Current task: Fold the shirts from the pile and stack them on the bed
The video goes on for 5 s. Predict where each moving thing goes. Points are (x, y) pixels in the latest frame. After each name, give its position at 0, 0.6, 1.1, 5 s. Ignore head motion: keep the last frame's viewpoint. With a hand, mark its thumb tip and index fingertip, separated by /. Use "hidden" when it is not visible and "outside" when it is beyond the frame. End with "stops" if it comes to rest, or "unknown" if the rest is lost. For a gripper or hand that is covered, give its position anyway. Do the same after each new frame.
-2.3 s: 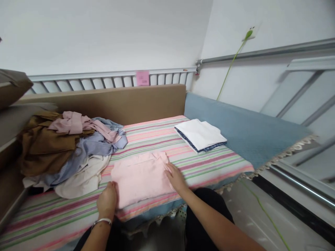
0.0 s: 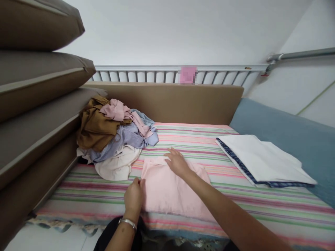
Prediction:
folded peach-pink shirt: (173, 188) (171, 189) (176, 188) (265, 160)
left hand: (143, 180)/(141, 185) (142, 198)/(140, 203) (142, 200)/(139, 206) (245, 130)/(239, 129)
right hand: (166, 159)/(164, 155) (147, 158)/(150, 161) (142, 163)/(145, 160) (282, 171)/(275, 170)

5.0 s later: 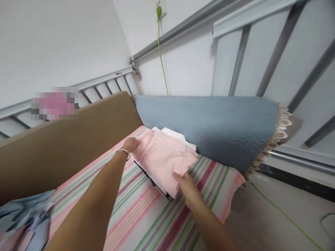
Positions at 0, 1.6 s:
left hand: (140, 137)/(137, 137) (159, 140)/(156, 135)
right hand: (172, 168)/(172, 165) (172, 166)/(172, 157)

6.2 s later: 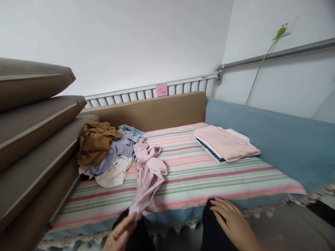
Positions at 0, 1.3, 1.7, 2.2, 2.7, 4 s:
lilac-pink striped button shirt: (148, 174) (141, 174) (141, 180) (139, 181) (140, 181) (130, 196)
left hand: (125, 229)/(132, 215) (114, 208)/(119, 198) (101, 230)/(103, 227) (139, 206)/(141, 205) (131, 201)/(131, 204) (145, 229)/(150, 224)
right hand: (214, 212)/(210, 210) (214, 214)/(211, 210) (214, 214)/(211, 211) (215, 215)/(212, 211) (216, 216)/(212, 211) (156, 206)/(150, 208)

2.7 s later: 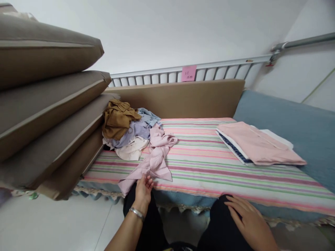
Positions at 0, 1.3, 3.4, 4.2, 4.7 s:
lilac-pink striped button shirt: (155, 160) (148, 169) (177, 147) (173, 155) (176, 154)
left hand: (145, 174)/(145, 176) (161, 198)/(165, 195) unknown
right hand: (228, 208)/(224, 203) (171, 183)/(165, 184) (238, 92)/(229, 103) (207, 188)/(209, 184) (235, 161)/(234, 165)

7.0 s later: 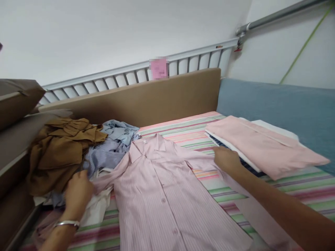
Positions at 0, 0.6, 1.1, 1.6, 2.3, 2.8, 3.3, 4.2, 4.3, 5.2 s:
lilac-pink striped button shirt: (165, 195) (163, 190) (164, 194) (166, 203) (163, 205) (163, 205) (165, 201) (167, 173) (167, 170) (160, 169)
left hand: (90, 180)/(89, 173) (129, 160)/(127, 154) (142, 166)/(141, 159) (128, 240)/(122, 218) outside unknown
right hand: (219, 154)/(212, 150) (168, 148)/(169, 142) (166, 152)/(166, 145) (214, 200)/(207, 191) (236, 241)/outside (244, 250)/outside (213, 184)/(214, 188) (204, 161)/(200, 164) (203, 162)/(200, 166) (197, 167)/(194, 170)

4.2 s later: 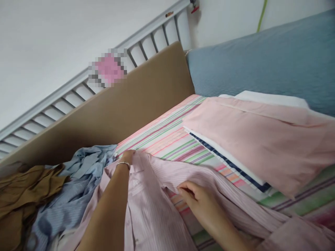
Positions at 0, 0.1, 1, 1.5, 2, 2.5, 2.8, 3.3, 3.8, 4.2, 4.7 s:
lilac-pink striped button shirt: (143, 212) (143, 206) (129, 215) (129, 215) (131, 215) (141, 227) (141, 227) (143, 242) outside outside (148, 246)
right hand: (179, 189)/(176, 193) (178, 191)/(177, 194) (174, 197)/(175, 198) (174, 197)/(177, 197) (173, 198)/(175, 197) (172, 197)/(171, 199) (195, 189)/(191, 188) (290, 221)/(284, 208) (277, 235)/(267, 224) outside outside

